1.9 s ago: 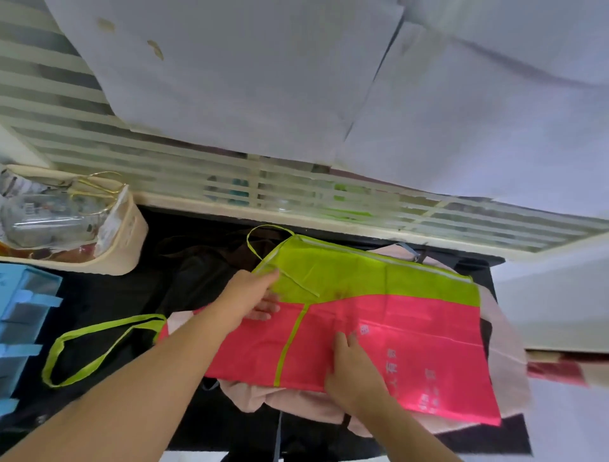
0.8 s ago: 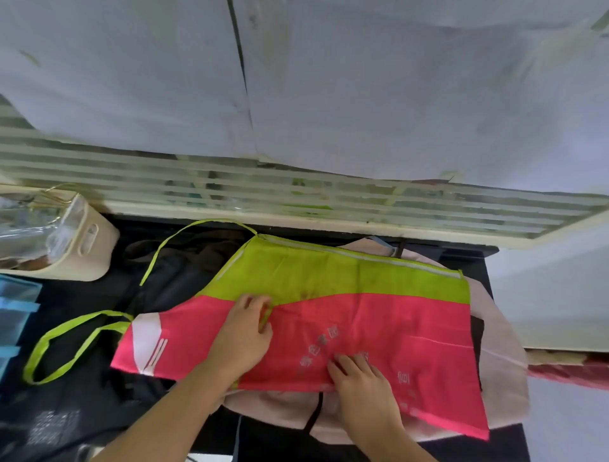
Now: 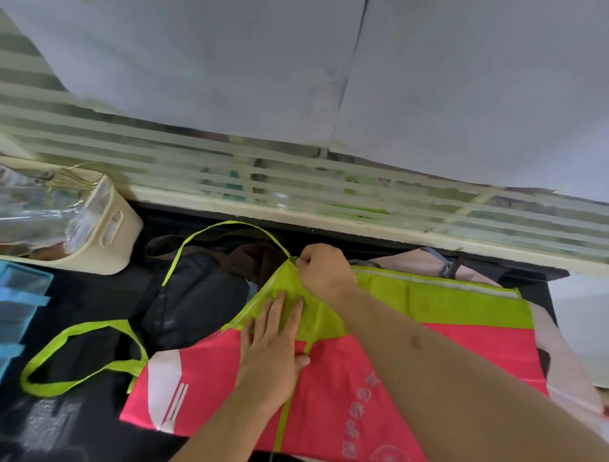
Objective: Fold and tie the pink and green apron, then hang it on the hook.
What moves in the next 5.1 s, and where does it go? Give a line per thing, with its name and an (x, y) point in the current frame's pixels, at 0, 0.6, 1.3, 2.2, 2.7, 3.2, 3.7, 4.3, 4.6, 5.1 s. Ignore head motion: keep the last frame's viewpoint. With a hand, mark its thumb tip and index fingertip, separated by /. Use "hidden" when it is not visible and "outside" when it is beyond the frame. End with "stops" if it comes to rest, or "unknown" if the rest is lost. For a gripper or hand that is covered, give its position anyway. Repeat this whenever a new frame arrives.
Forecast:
pink and green apron: (333, 357) (327, 356) (358, 362) (385, 348) (372, 366) (368, 363) (361, 365) (362, 367) (361, 367) (358, 373)
left hand: (309, 351)/(298, 294) (308, 351)/(295, 292) (356, 424)/(355, 386) (242, 342)/(241, 331) (254, 319)/(255, 313) (382, 389)/(381, 346) (342, 375)/(316, 321) (274, 290)/(273, 294) (270, 284)/(269, 288) (248, 419)/(247, 437)
right hand: (301, 261)/(299, 268) (247, 168)/(239, 143) (380, 456)/(362, 398) (554, 400)/(526, 390) (551, 366)/(533, 362) (426, 395)/(417, 351) (489, 405)/(509, 361) (372, 399)/(364, 370) stops

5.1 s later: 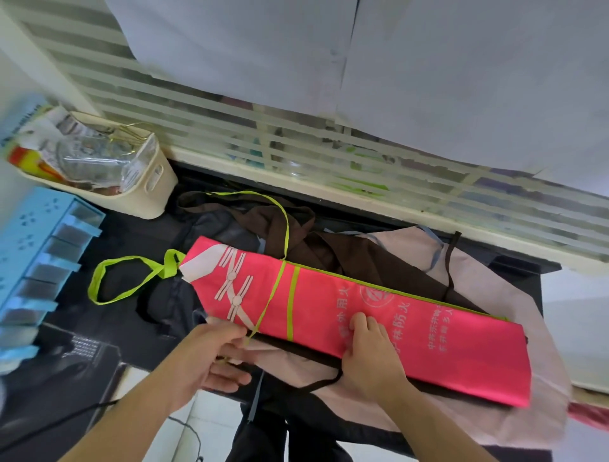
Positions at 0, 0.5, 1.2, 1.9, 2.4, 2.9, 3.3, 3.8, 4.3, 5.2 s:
pink and green apron: (343, 319) (346, 318) (359, 318) (354, 318) (323, 295) (251, 289) (254, 289) (255, 297) (317, 304) (365, 330)
left hand: (247, 334)/(244, 350) (316, 333)/(322, 332) (388, 357)/(363, 280) (391, 353)/(387, 283) (352, 289)/(364, 289) (218, 244)/(234, 252) (191, 268)/(189, 248) (257, 318)/(247, 263) (332, 315)/(332, 270) (428, 363)/(467, 334)
right hand: (351, 345)/(350, 325) (355, 345)/(348, 333) (448, 357)/(452, 366) (450, 364)/(474, 357) (352, 332)/(358, 338) (201, 318)/(222, 260) (256, 341)/(268, 291) (314, 313)/(337, 312) (389, 316)/(384, 315) (461, 351)/(450, 362)

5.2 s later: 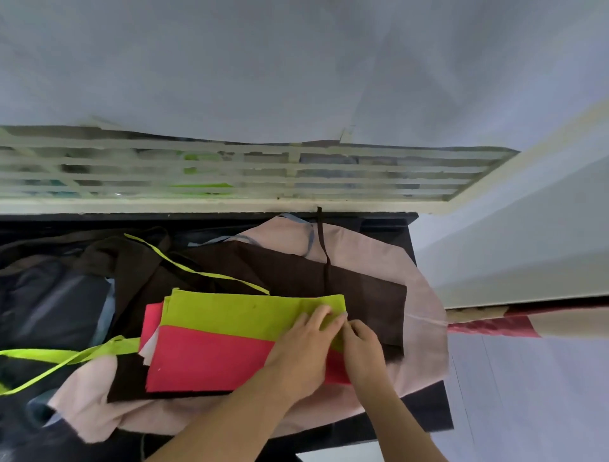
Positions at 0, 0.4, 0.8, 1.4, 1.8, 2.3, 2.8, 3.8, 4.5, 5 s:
pink and green apron: (247, 341) (249, 344) (250, 345) (248, 351) (237, 351) (195, 346) (186, 352) (190, 353) (183, 352) (158, 346)
left hand: (317, 350)/(345, 308) (338, 350)/(344, 287) (313, 375)/(303, 291) (270, 373)/(247, 302) (260, 381)/(252, 302) (188, 335)/(202, 328) (137, 338)/(147, 316) (194, 399)/(181, 314) (197, 395)/(191, 301) (160, 390)/(169, 331)
right hand: (344, 326)/(337, 341) (338, 363)/(348, 370) (341, 371)/(355, 373) (327, 355)/(332, 360) (295, 358)/(289, 347) (172, 378)/(177, 341) (115, 389)/(143, 339) (228, 339)/(237, 323) (201, 374)/(197, 344) (155, 375)/(165, 331)

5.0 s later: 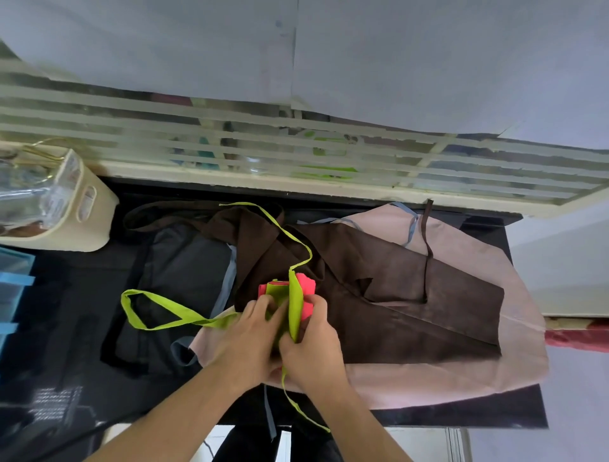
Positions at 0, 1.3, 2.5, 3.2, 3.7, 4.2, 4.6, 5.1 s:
pink and green apron: (288, 312) (280, 318) (404, 316) outside outside (588, 338) outside outside
left hand: (287, 352)/(294, 301) (265, 322)/(284, 291) (396, 303)/(392, 290) outside/(589, 295) outside (593, 344)/(579, 285) outside unknown
right hand: (290, 338)/(298, 300) (283, 326)/(297, 321) (413, 324)/(414, 284) outside/(604, 293) outside outside outside outside

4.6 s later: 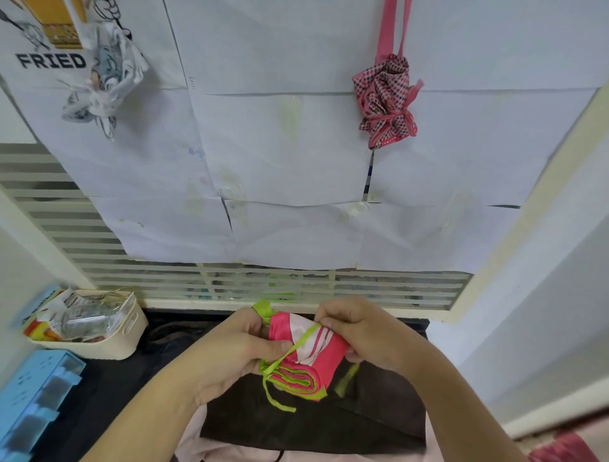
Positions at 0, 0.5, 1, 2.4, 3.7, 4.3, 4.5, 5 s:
pink and green apron: (303, 354) (309, 335) (275, 277) (290, 290) (319, 365) (318, 351) (317, 347) (307, 322)
left hand: (294, 346)/(306, 330) (302, 327)/(314, 315) (264, 279)/(276, 275) (285, 287)/(288, 277) (317, 356)/(317, 332) (322, 340)/(313, 326) (317, 334)/(304, 322) (304, 304)/(294, 303)
right hand: (322, 316)/(318, 336) (328, 309)/(320, 323) (349, 331)/(361, 355) (287, 372)/(281, 377) (347, 313)/(338, 328) (365, 307)/(364, 306) (356, 321)/(357, 313) (335, 345)/(344, 340)

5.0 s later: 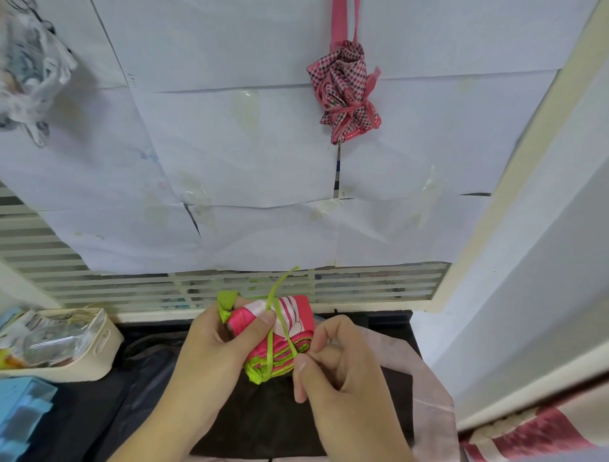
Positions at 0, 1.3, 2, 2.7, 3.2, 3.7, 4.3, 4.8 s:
pink and green apron: (274, 335) (271, 370) (263, 327) (274, 399) (286, 384) (291, 388) (299, 394) (303, 409)
left hand: (270, 316)/(261, 314) (278, 335)/(285, 329) (252, 311)/(261, 291) unknown
right hand: (304, 358)/(313, 353) (307, 340)/(290, 342) (293, 387)/(297, 370) (299, 375)/(294, 337) (317, 364)/(297, 339) (311, 373)/(287, 361) (305, 369)/(282, 362) (308, 366)/(304, 377)

